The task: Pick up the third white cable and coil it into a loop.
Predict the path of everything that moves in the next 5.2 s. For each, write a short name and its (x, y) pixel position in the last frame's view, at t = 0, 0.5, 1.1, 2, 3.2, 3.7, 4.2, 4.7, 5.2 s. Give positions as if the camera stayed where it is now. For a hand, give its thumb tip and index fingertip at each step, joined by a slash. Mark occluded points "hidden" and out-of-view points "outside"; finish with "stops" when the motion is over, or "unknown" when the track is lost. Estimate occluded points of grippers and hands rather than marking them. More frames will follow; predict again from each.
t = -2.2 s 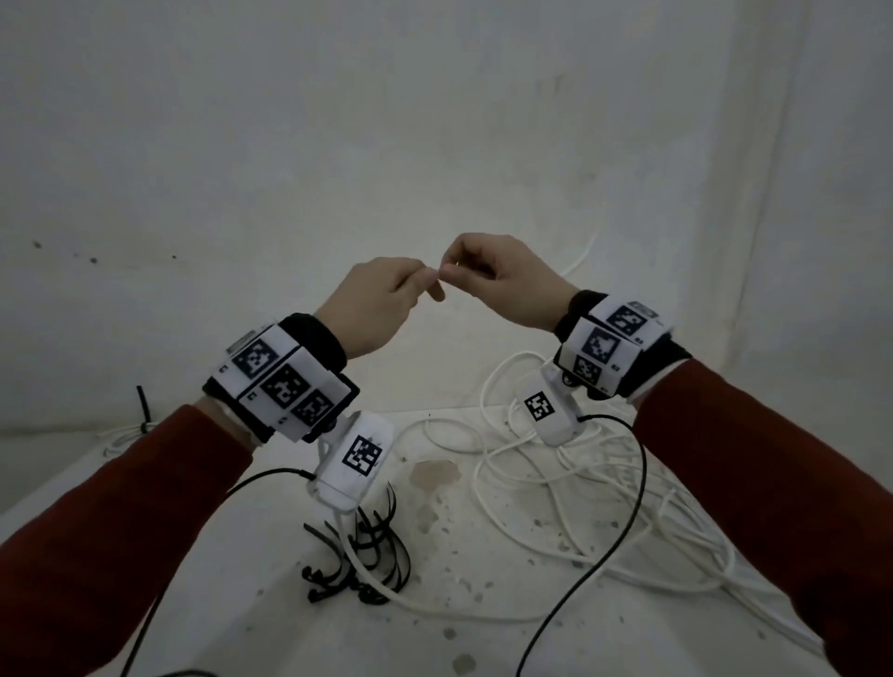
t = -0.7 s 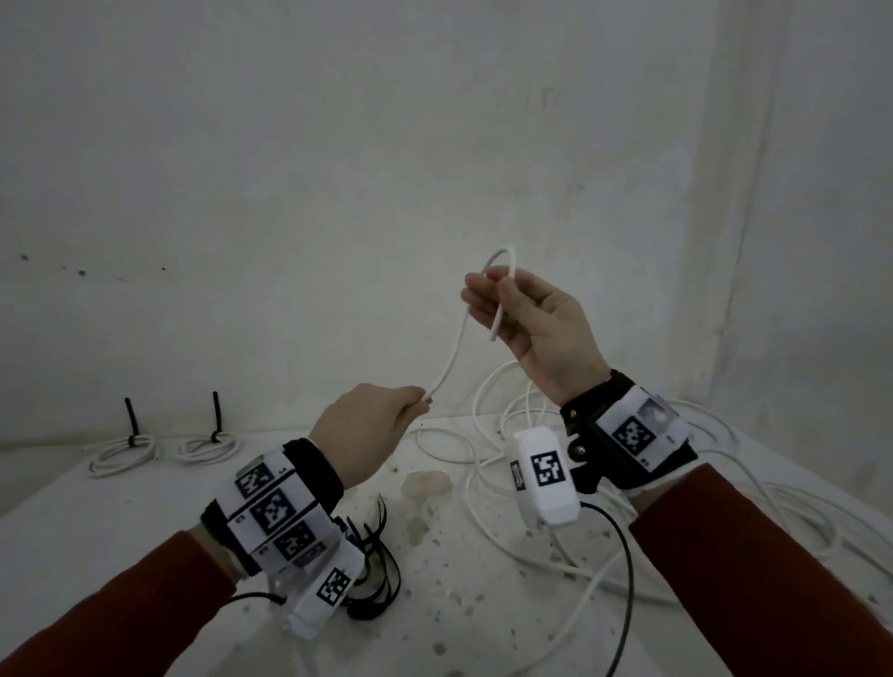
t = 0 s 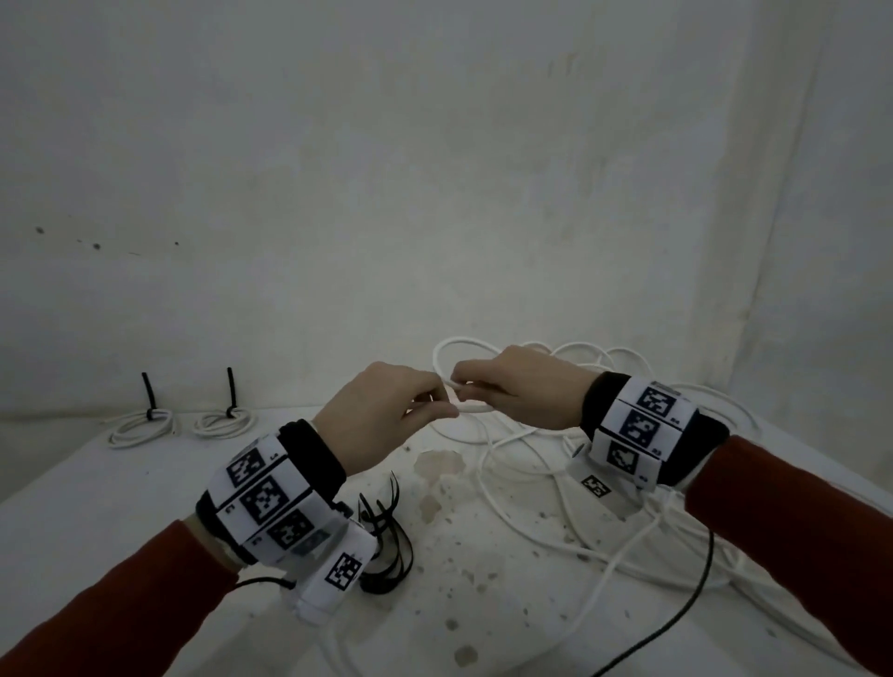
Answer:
white cable: (449, 374) (498, 338) (605, 228) (544, 330) (518, 318) (587, 218) (576, 218) (584, 256) (639, 227)
left hand: (457, 405)/(445, 409) (439, 317)/(461, 320) (458, 344)/(464, 360) (524, 291)/(532, 312) (487, 286)/(494, 322) (493, 316)/(503, 346) (526, 328)/(535, 337) (468, 299)/(472, 310) (531, 379)/(511, 402)
right hand: (463, 385)/(470, 395) (531, 300)/(558, 347) (668, 189)/(652, 185) (567, 262)/(584, 340) (550, 262)/(561, 300) (653, 180)/(659, 195) (562, 246)/(552, 246) (643, 185)/(629, 245) (609, 222)/(594, 227)

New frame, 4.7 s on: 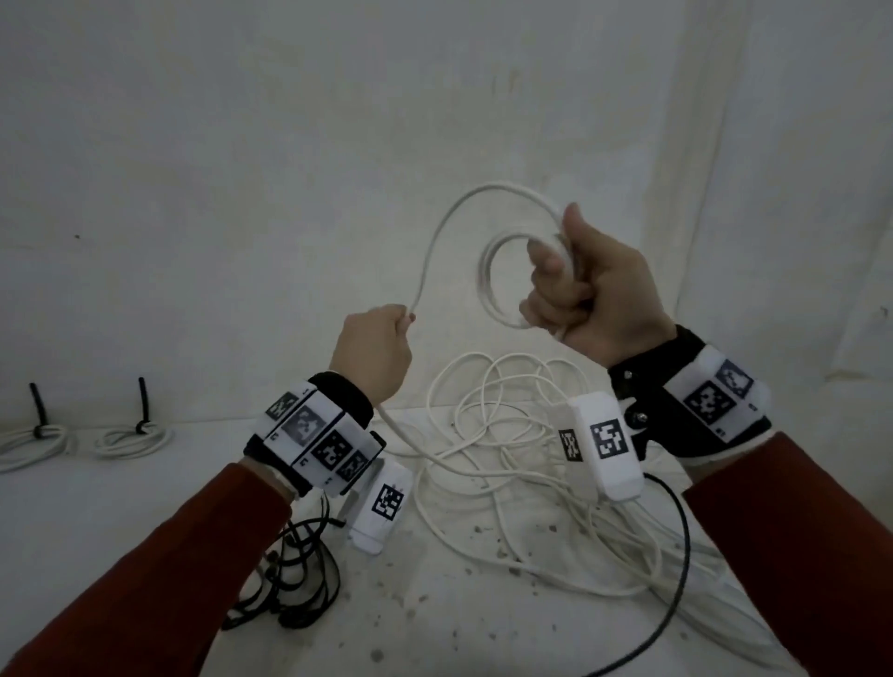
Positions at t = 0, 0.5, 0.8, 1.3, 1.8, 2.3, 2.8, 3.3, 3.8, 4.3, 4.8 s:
white cable: (513, 272) (565, 246) (500, 318) (466, 346) (432, 329) (443, 338) (506, 185) (580, 202) (487, 361) (476, 338) (480, 317)
left hand: (401, 310)/(407, 321) (460, 395)/(442, 418) (431, 355)/(429, 367) (424, 288)/(451, 321) (409, 269)/(404, 326) (424, 269)/(409, 322) (438, 324)/(450, 357) (462, 340)/(479, 354) (449, 328)/(458, 331) (437, 269)/(451, 326) (425, 298)/(443, 342)
right hand: (567, 206)/(552, 265) (539, 239)/(524, 244) (478, 346)/(480, 363) (499, 267)/(521, 358) (473, 274)/(444, 319) (473, 283)/(458, 328) (562, 135)/(549, 159) (599, 152)/(574, 161) (487, 311)/(506, 392) (504, 280)/(493, 331) (514, 258)/(507, 304)

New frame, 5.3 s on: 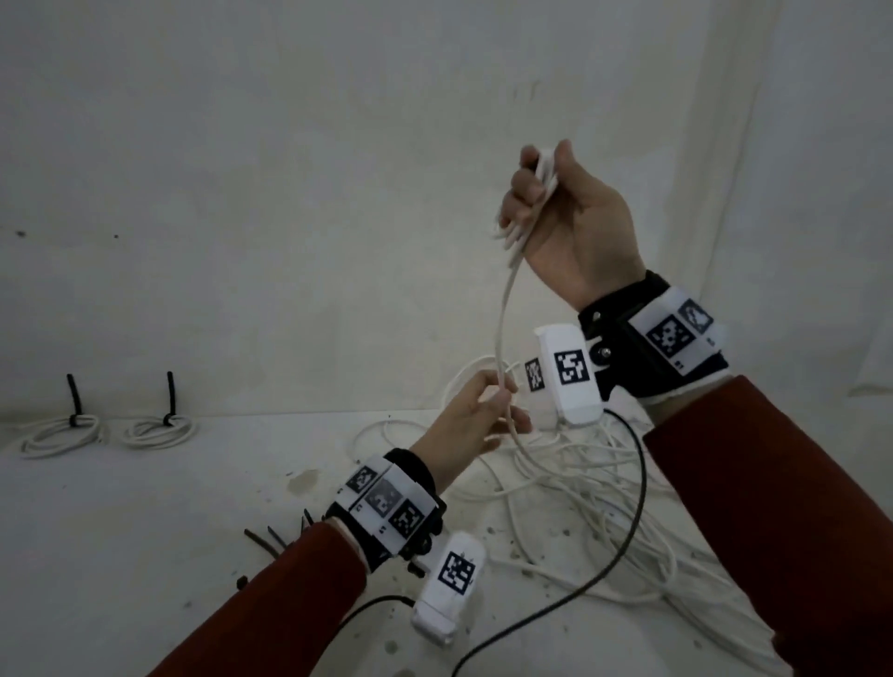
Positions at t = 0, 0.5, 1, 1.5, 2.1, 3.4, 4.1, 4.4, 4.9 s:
white cable: (530, 207) (518, 227) (505, 341) (478, 318) (503, 298) (403, 371) (416, 302) (391, 319) (358, 444)
left hand: (507, 387)/(518, 395) (491, 347)/(506, 359) (487, 292)/(490, 321) (446, 258)/(463, 313) (455, 287)/(465, 328) (339, 323)/(349, 329) (367, 373)/(370, 374) (381, 378)/(353, 386) (359, 386)/(339, 397)
right hand: (553, 150)/(520, 163) (484, 270)/(495, 282) (523, 255)/(521, 348) (508, 252)/(496, 313) (539, 227)/(548, 285) (431, 302)/(425, 393) (406, 280)/(383, 283) (362, 309)/(370, 339) (357, 349)/(361, 436)

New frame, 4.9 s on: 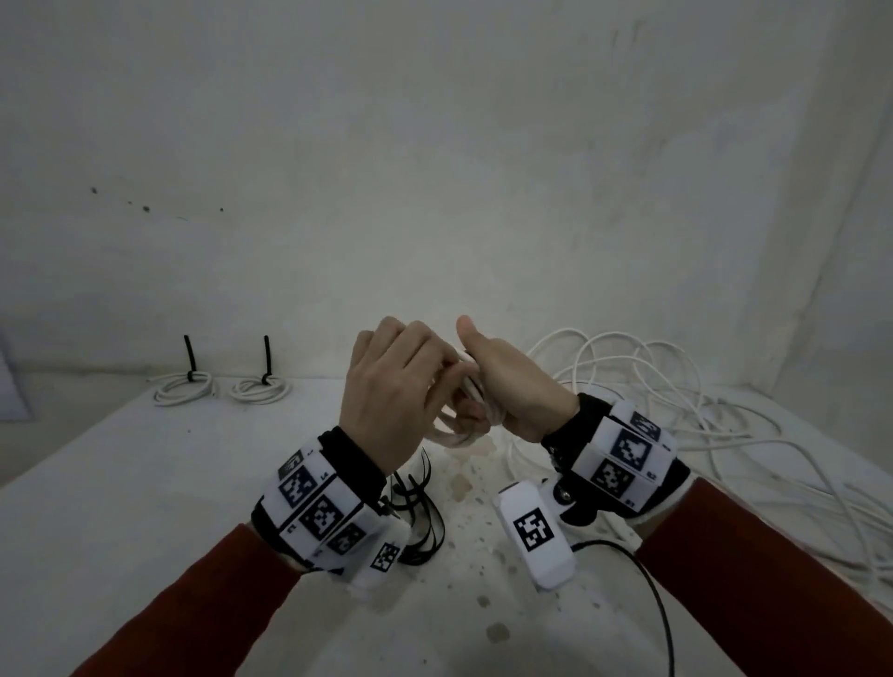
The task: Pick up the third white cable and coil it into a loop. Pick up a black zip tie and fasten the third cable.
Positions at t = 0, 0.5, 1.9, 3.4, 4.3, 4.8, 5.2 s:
white cable: (462, 406) (463, 417) (334, 457) (425, 442) (409, 465) (415, 462) (412, 457)
black zip tie: hidden hidden (399, 494) (435, 377) (424, 392) (417, 401) (412, 397)
left hand: (468, 349)/(443, 360) (470, 364)/(457, 368) (325, 398)/(327, 420) (413, 367)/(428, 384) (406, 405)/(417, 413) (408, 404)/(421, 404) (401, 398)/(415, 402)
right hand: (458, 314)/(464, 398) (484, 316)/(468, 362) (404, 493)/(412, 487) (427, 391)/(434, 386) (442, 366)/(438, 354) (434, 384)/(429, 382) (444, 389)/(436, 387)

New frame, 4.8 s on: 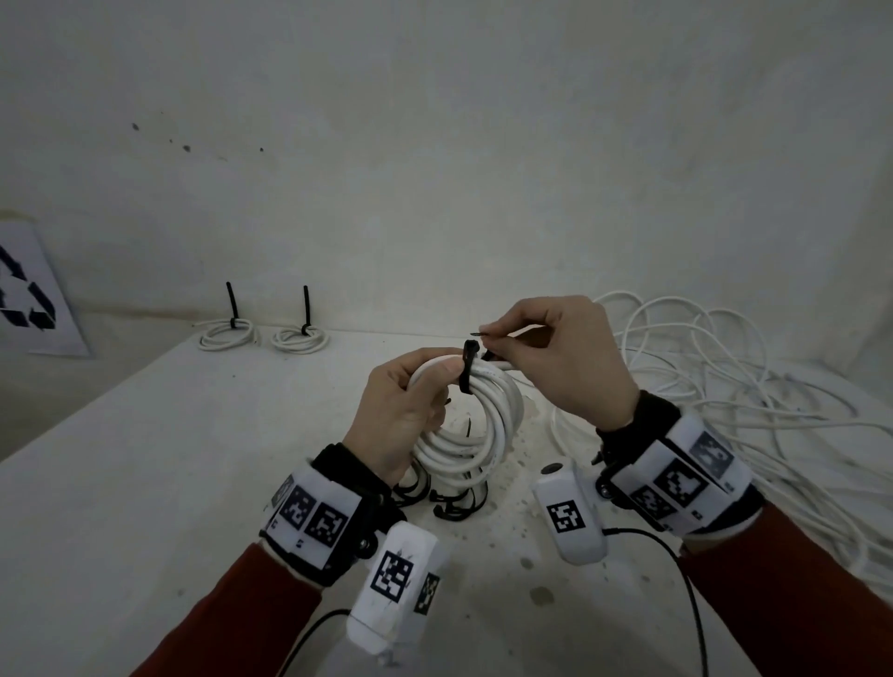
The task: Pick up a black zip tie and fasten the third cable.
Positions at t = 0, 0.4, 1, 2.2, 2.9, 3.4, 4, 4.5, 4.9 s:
white cable: (467, 422) (466, 417) (479, 423) (501, 437) (485, 422) (462, 369) (446, 356) (451, 376) (470, 384)
black zip tie: (470, 357) (466, 353) (487, 362) (506, 376) (511, 385) (499, 366) (487, 346) (491, 369) (494, 382)
left hand: (463, 360)/(475, 362) (456, 353)/(470, 359) (479, 360)/(488, 366) (505, 375)/(506, 382) (500, 377)/(504, 374) (490, 368)/(486, 362) (473, 348)/(468, 341) (476, 365)/(471, 361) (482, 379)/(480, 374)
right hand: (488, 340)/(484, 338) (499, 347)/(490, 344) (500, 347)/(494, 337) (521, 353)/(518, 350) (524, 367)/(518, 348) (495, 353)/(513, 379) (495, 364)/(475, 347) (493, 347)/(475, 393) (491, 371)/(479, 395)

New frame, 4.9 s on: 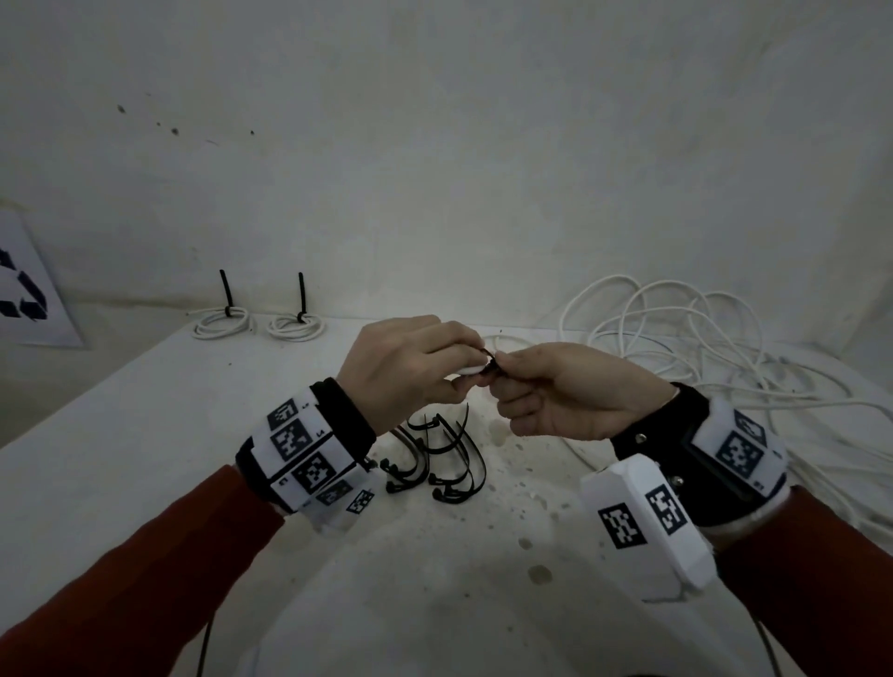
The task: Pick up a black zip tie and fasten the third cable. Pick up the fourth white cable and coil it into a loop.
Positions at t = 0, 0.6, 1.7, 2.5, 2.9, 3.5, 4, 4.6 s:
white cable: (467, 366) (463, 346) (435, 320) (350, 328) (333, 326) stops
black zip tie: (491, 363) (493, 361) (457, 318) (355, 300) (339, 303) (349, 303) stops
white cable: hidden hidden hidden hidden hidden hidden (611, 468) (637, 229)
left hand: (479, 362)/(477, 357) (479, 362)/(475, 334) (449, 331)/(442, 306) (337, 327)/(343, 328) (312, 329)/(308, 323) (437, 304)/(445, 309) (592, 462)/(599, 456) (566, 212)/(570, 219)
right hand: (488, 352)/(477, 377) (492, 360)/(476, 379) (470, 301)/(449, 340) (358, 331)/(360, 330) (348, 329)/(357, 320) (474, 309)/(466, 310) (612, 449)/(624, 458) (667, 299)/(695, 340)

